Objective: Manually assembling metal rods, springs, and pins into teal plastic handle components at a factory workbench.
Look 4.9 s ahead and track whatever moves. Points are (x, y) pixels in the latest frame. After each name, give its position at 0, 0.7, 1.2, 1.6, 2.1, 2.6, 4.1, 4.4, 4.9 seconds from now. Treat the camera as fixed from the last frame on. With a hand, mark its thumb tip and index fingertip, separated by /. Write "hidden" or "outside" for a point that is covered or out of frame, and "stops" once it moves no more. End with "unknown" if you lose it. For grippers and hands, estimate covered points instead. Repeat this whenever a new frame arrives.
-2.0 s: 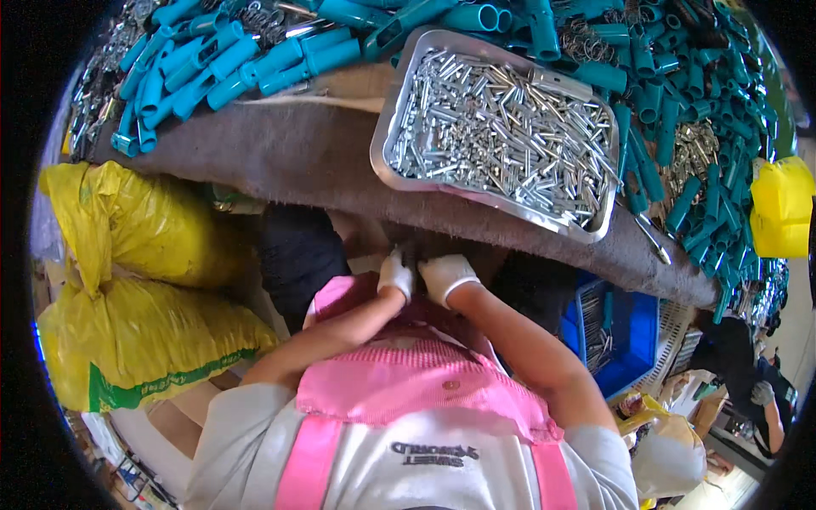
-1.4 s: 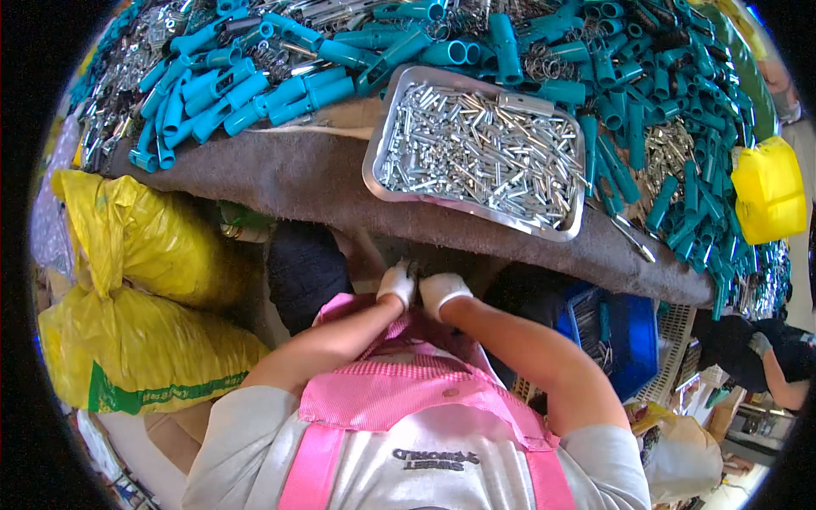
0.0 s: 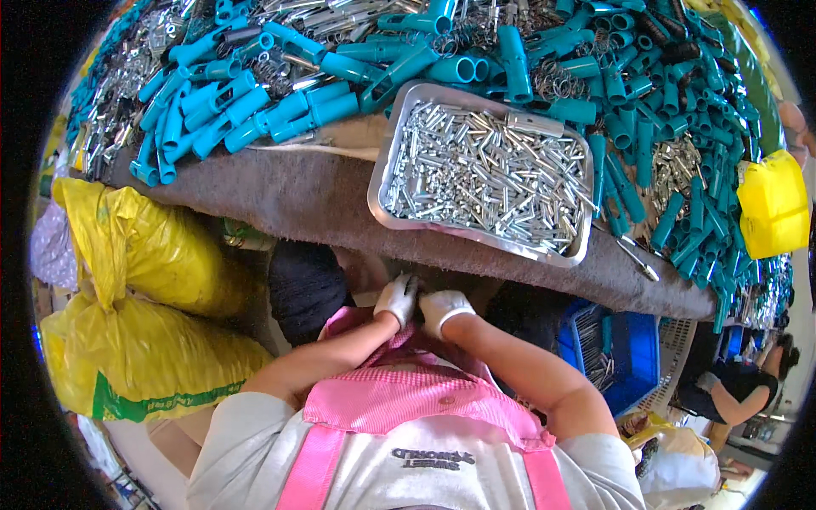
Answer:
assembled teal and black tool handle: hidden hidden hidden hidden hidden hidden hidden (414, 304) (558, 398)
left hand: (414, 279)/(411, 286) (396, 286)/(394, 277) (413, 279)/(406, 282) (418, 277)/(411, 275) (413, 279)/(407, 276) (417, 279)/(408, 280) (419, 280)/(413, 278) (416, 274)/(404, 274) (556, 438)/(567, 348)
right hand: (425, 319)/(429, 315) (427, 305)/(425, 301) (425, 316)/(427, 314) (431, 314)/(434, 313) (432, 313)/(432, 310) (426, 317)/(428, 317) (419, 327)/(429, 319) (419, 320)/(425, 312) (500, 424)/(580, 399)

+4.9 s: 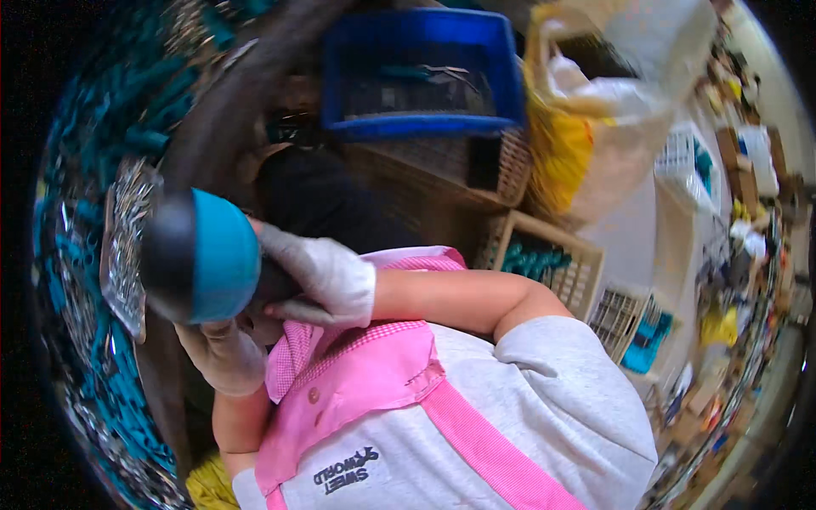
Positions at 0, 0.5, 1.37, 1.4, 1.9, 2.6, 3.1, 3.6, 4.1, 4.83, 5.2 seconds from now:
assembled teal and black tool handle: (210, 261) (562, 287) hidden hidden hidden hidden hidden hidden hidden hidden hidden
slotted metal tube: hidden hidden hidden hidden hidden hidden (76, 220) (123, 209) (107, 263) (181, 278) (224, 267)
short metal insert: hidden hidden hidden hidden hidden hidden hidden hidden (108, 317) (163, 283) hidden
left hand: (198, 307)/(173, 244) (314, 239)/(311, 223) (196, 313)/(185, 305) (182, 327)/(170, 322) (102, 318)/(94, 316) (105, 300)/(102, 296) (113, 289)/(103, 290) (122, 345)/(118, 334) (102, 324)/(97, 317) (172, 283)/(170, 267) (215, 271)/(220, 242)
right hand: (277, 312)/(243, 214) (553, 297)/(565, 294) (441, 209)/(436, 201) (427, 202)/(421, 196) (103, 265)/(99, 260) (78, 267)/(80, 272) (75, 214)/(69, 214) (121, 210)/(117, 203) (104, 252)/(100, 229) (209, 251)/(228, 282) (207, 212)/(213, 227)

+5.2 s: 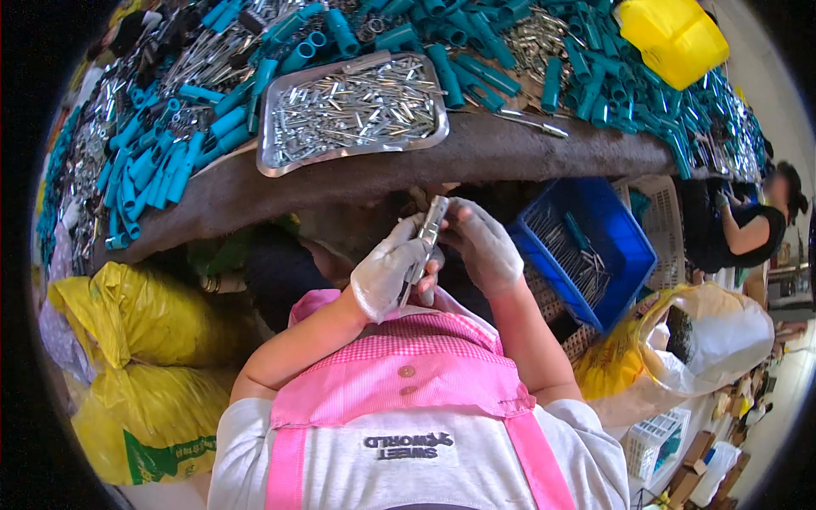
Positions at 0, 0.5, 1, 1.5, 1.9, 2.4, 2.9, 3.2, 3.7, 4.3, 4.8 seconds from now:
slotted metal tube: (426, 242) (442, 249) (449, 235) (429, 247) (426, 241) (384, 259) (404, 279) (394, 275) (385, 266) (296, 239) (316, 233)
thin metal rod: hidden hidden hidden (554, 214) (527, 204) (462, 227) (444, 260) (430, 253) hidden hidden hidden
left hand: (427, 241)/(441, 225) (439, 244)/(445, 235) (447, 231)/(452, 225) (424, 243)/(431, 237) (421, 237)/(433, 228) (371, 265)/(387, 251) (393, 286)/(417, 268) (379, 280)/(406, 265) (369, 259)/(396, 253) (289, 240)/(294, 223) (304, 235)/(319, 215)
right hand: (469, 207)/(442, 207) (547, 215)/(545, 214) (543, 231)/(551, 222) (544, 219)/(545, 217) (549, 228)/(542, 224) (491, 227)/(486, 216) (442, 271)/(436, 258) (435, 253)/(431, 245) (416, 228)/(403, 231) (438, 27)/(443, 12) (457, 9)/(457, 9)

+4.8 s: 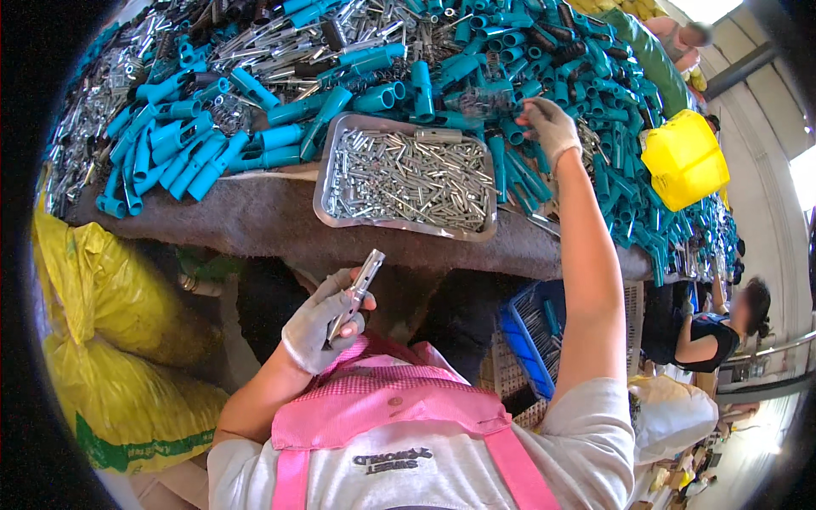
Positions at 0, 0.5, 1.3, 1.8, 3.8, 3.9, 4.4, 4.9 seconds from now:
slotted metal tube: (356, 292) (364, 289) (373, 291) (403, 295) (361, 342) (363, 347) (417, 324) (378, 288)
slotted teal plastic sleeve: hidden hidden hidden hidden (423, 315) (418, 324) (397, 331) (371, 294)
left hand: (347, 293)/(359, 274) (357, 291)/(367, 272) (366, 291)/(378, 276) (395, 288)/(408, 279) (380, 311)/(395, 316) (382, 308)/(395, 318) (389, 312)/(395, 329) (352, 290)/(367, 301)
right hand: (526, 108)/(523, 106) (567, 93)/(574, 94) (549, 165)/(548, 159) (511, 212)/(510, 202) (446, 276)/(436, 298) (445, 281)/(433, 296) (418, 285)/(401, 293) (439, 211)/(436, 198)

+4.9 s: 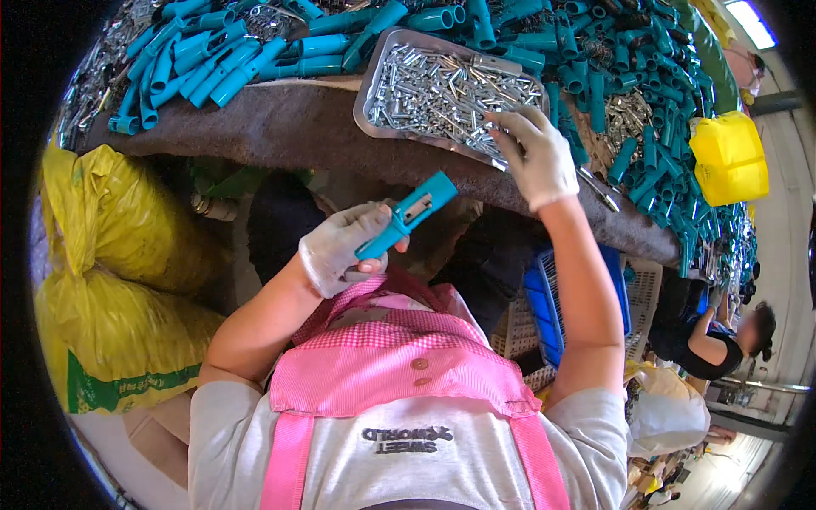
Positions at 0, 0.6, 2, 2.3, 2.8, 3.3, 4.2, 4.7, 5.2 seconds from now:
slotted metal tube: (416, 210) (422, 192) (344, 260) (353, 258) (370, 260) (383, 180) (348, 265) (346, 261) (341, 273)
slotted teal plastic sleeve: (407, 215) (416, 202) (352, 179) (372, 171) (405, 179) (389, 178) (351, 182) (347, 177) (368, 169)
left hand: (387, 208)/(401, 223) (394, 199)/(412, 205) (335, 178)/(363, 184) (351, 168)/(382, 178) (386, 179)/(401, 178) (388, 203)/(389, 177) (345, 177)/(363, 176) (332, 169)/(360, 171) (344, 161)/(393, 161)
right hand: (492, 138)/(491, 124) (441, 205)/(438, 199) (446, 102)/(447, 96) (461, 104)/(461, 95) (413, 194)/(425, 186) (394, 192)/(399, 183) (426, 113)/(427, 106) (428, 116)/(427, 104) (397, 181)/(399, 172)

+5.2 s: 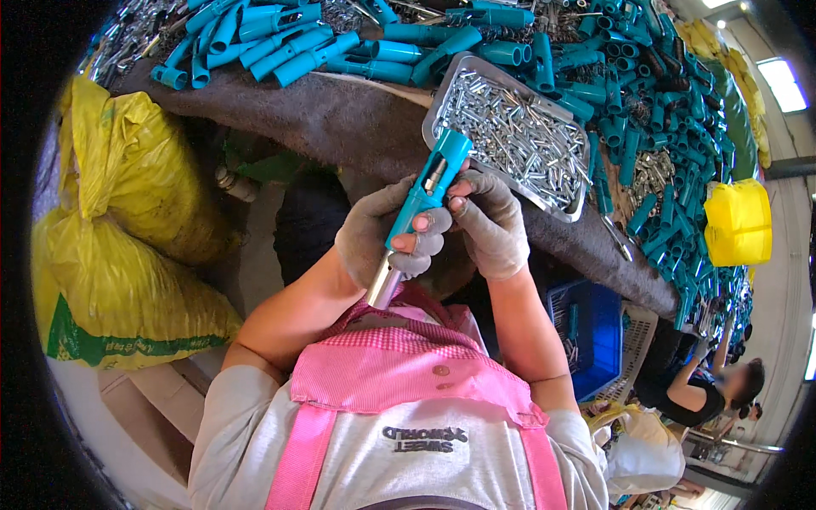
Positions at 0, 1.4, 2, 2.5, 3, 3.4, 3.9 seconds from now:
slotted metal tube: (385, 280) (348, 209) (361, 171) (436, 216) hidden hidden hidden
slotted teal plastic sleeve: (430, 187) (307, 129) (368, 169) (435, 215) (452, 235) (472, 221) (491, 208)
black rubber grip: hidden hidden (468, 106) (498, 214) (488, 235) (469, 223) (491, 208)
left hand: (409, 175)/(457, 186) (287, 133)/(325, 122) (367, 194)/(357, 164) (423, 240)/(423, 199) (458, 260)/(464, 216) (475, 253)/(463, 215) (495, 238)/(487, 201)
right hand: (453, 204)/(457, 196) (404, 146)/(409, 136) (472, 110)/(468, 66) (492, 232)/(497, 191) (514, 235)/(489, 220) (584, 140)/(576, 127) (604, 169)/(611, 160)

